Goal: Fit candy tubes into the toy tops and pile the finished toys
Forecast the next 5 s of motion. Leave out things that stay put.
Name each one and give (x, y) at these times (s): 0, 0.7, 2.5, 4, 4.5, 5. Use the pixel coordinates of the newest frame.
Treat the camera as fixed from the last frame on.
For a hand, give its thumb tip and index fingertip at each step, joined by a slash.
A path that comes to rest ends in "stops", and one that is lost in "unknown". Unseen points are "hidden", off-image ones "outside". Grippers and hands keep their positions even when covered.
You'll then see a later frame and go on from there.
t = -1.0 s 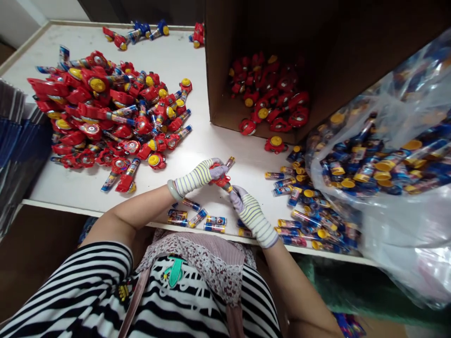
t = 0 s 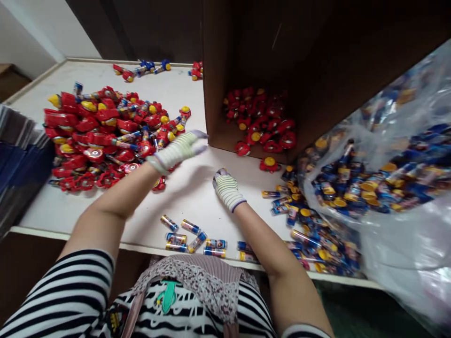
large cardboard box: (282, 66) (282, 66) (282, 66) hidden (295, 6) (267, 122)
red toy top: (242, 148) (216, 175) hidden hidden hidden hidden
blue candy tube: (220, 173) (247, 184) hidden hidden hidden hidden
left hand: (203, 144)/(205, 135) (219, 173)/(222, 170) (192, 141)/(190, 135) unknown
right hand: (215, 182)/(216, 179) (245, 187)/(241, 180) (269, 131)/(285, 97) unknown

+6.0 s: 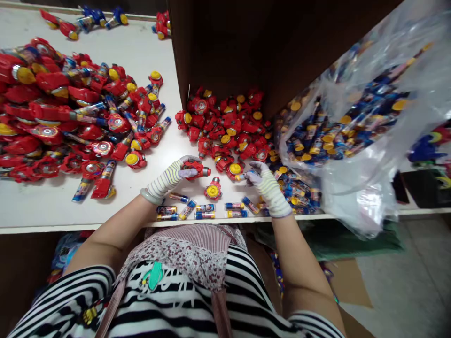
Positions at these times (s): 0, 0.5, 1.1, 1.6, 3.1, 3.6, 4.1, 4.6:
blue candy tube: (243, 177) (219, 182) (219, 181) (218, 186) hidden hidden hidden hidden
red toy top: (213, 190) (213, 190) (213, 190) (213, 190) (213, 190) (207, 181) (199, 175) (201, 171)
blue candy tube: hidden hidden hidden hidden hidden (262, 177) (223, 182) (220, 183)
left hand: (200, 170)/(201, 160) (204, 160)/(202, 160) (206, 152)/(205, 154) (213, 162)/(207, 162) unknown
right hand: (243, 171)/(245, 165) (214, 185)/(212, 176) (214, 184)/(216, 177) (211, 185)/(214, 180) (280, 183)/(276, 176) (258, 181)/(256, 176) (220, 181)/(218, 175) (216, 185)/(216, 175)

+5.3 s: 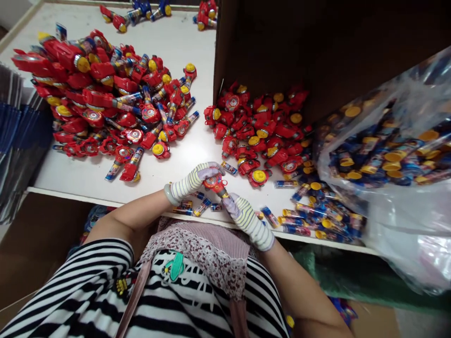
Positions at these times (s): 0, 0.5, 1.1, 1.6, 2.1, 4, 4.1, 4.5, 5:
red toy top: (214, 181) (58, 35) hidden hidden hidden hidden hidden hidden hidden
red toy top: hidden hidden (231, 140) (215, 159) (219, 164) hidden hidden hidden hidden
blue candy tube: (229, 169) (225, 164) (217, 177) (231, 177) (230, 186) hidden hidden hidden hidden
red toy top: (211, 115) (211, 115) (211, 115) (211, 115) (211, 115) (208, 120) (206, 130) (202, 155) (215, 167)
blue candy tube: hidden hidden hidden hidden hidden (212, 180) (217, 179) (221, 173) (227, 188)
left hand: (220, 168)/(223, 172) (85, 41)/(55, 16) (232, 146)/(234, 130) (221, 152)/(219, 145) (226, 159)/(222, 151) (215, 132)/(211, 120) (212, 135)/(208, 124) (212, 159)/(210, 146) (223, 174)/(223, 158)
right hand: (222, 194)/(221, 202) (223, 177)/(222, 165) (216, 180)/(214, 171) (227, 179)/(226, 171) (228, 178)/(217, 186) (213, 185)/(212, 180) (218, 183)/(216, 178) (219, 175)/(217, 168) (227, 179)/(216, 192)

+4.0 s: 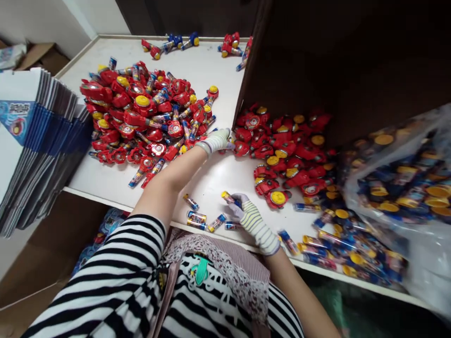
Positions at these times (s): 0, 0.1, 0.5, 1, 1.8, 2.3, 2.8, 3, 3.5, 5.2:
red toy top: (228, 139) (225, 149) (221, 173) (230, 185) (226, 176) (149, 83) hidden hidden hidden hidden
blue candy tube: (230, 199) (235, 199) (241, 194) (247, 211) (235, 207) (142, 68) (145, 67) (145, 67) (145, 67) hidden
red toy top: (242, 148) (242, 148) (242, 148) (242, 148) (242, 148) (242, 148) (237, 153) (231, 166) (239, 180) (235, 183)
blue candy tube: (233, 225) (233, 225) (233, 225) (233, 225) (233, 225) (233, 227) (244, 213) (250, 210) (250, 209) (244, 204)
left hand: (232, 149)/(229, 138) (230, 153)/(226, 142) (230, 177)/(229, 164) (242, 194)/(242, 178) (237, 185)/(237, 171) (186, 101)/(170, 76) (240, 159)/(237, 147) (226, 162)/(229, 152) (239, 173)/(239, 167) (246, 182)/(242, 170)
right hand: (229, 203)/(227, 197) (233, 202)/(232, 196) (236, 193)/(233, 186) (245, 199)/(231, 211) (238, 197)/(226, 200) (237, 233)/(232, 221) (242, 217)/(242, 208) (246, 212)/(247, 203) (244, 208)/(248, 205) (237, 202)/(241, 203)

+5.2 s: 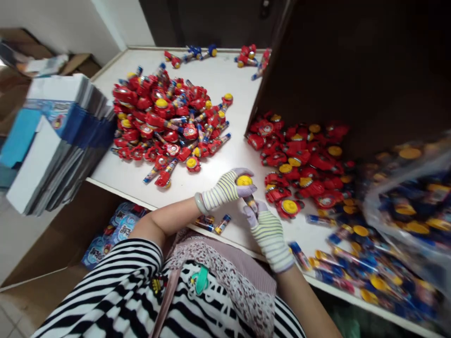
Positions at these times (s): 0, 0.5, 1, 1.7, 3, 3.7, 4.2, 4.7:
red toy top: (245, 185) (168, 84) hidden hidden hidden hidden hidden hidden
blue candy tube: (252, 207) (188, 88) hidden hidden hidden hidden hidden hidden
red toy top: (276, 194) (276, 194) (274, 198) (256, 203) (249, 197) (247, 194) (239, 194) (151, 78)
blue candy tube: hidden hidden (310, 260) (286, 226) (260, 224) (257, 215) (251, 219) (166, 65)
left hand: (255, 186)/(252, 174) (184, 85)/(169, 71) (271, 207)/(278, 189) (259, 208)/(260, 195) (261, 201)/(254, 196) (261, 196)/(250, 194) (253, 195)/(247, 191) (158, 81)/(154, 75)
right hand: (245, 205)/(249, 207) (270, 211)/(266, 200) (304, 250)/(299, 242) (279, 230)/(277, 214) (253, 216)/(248, 219) (250, 214)/(248, 214) (248, 213)/(245, 219) unknown

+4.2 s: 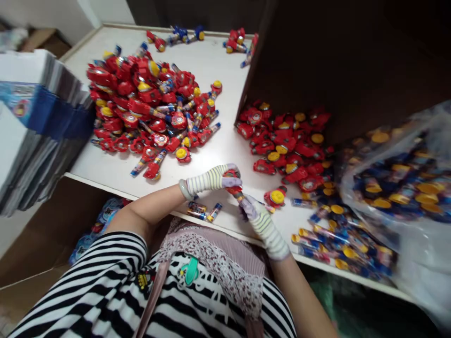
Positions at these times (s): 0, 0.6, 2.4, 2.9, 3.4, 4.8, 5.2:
red toy top: (233, 182) (136, 59) hidden hidden hidden hidden hidden
blue candy tube: (245, 206) (152, 44) hidden hidden hidden hidden hidden
red toy top: (276, 197) (276, 197) (276, 197) (269, 189) (257, 185) (248, 187) (240, 186)
blue candy tube: hidden hidden (309, 222) (294, 211) (262, 200) (256, 203) (250, 212)
left hand: (246, 182)/(240, 178) (144, 62)/(139, 55) (178, 104)/(168, 96) (267, 197)/(278, 189) (264, 178)/(264, 178) (264, 182)/(252, 185) (251, 181)/(247, 179)

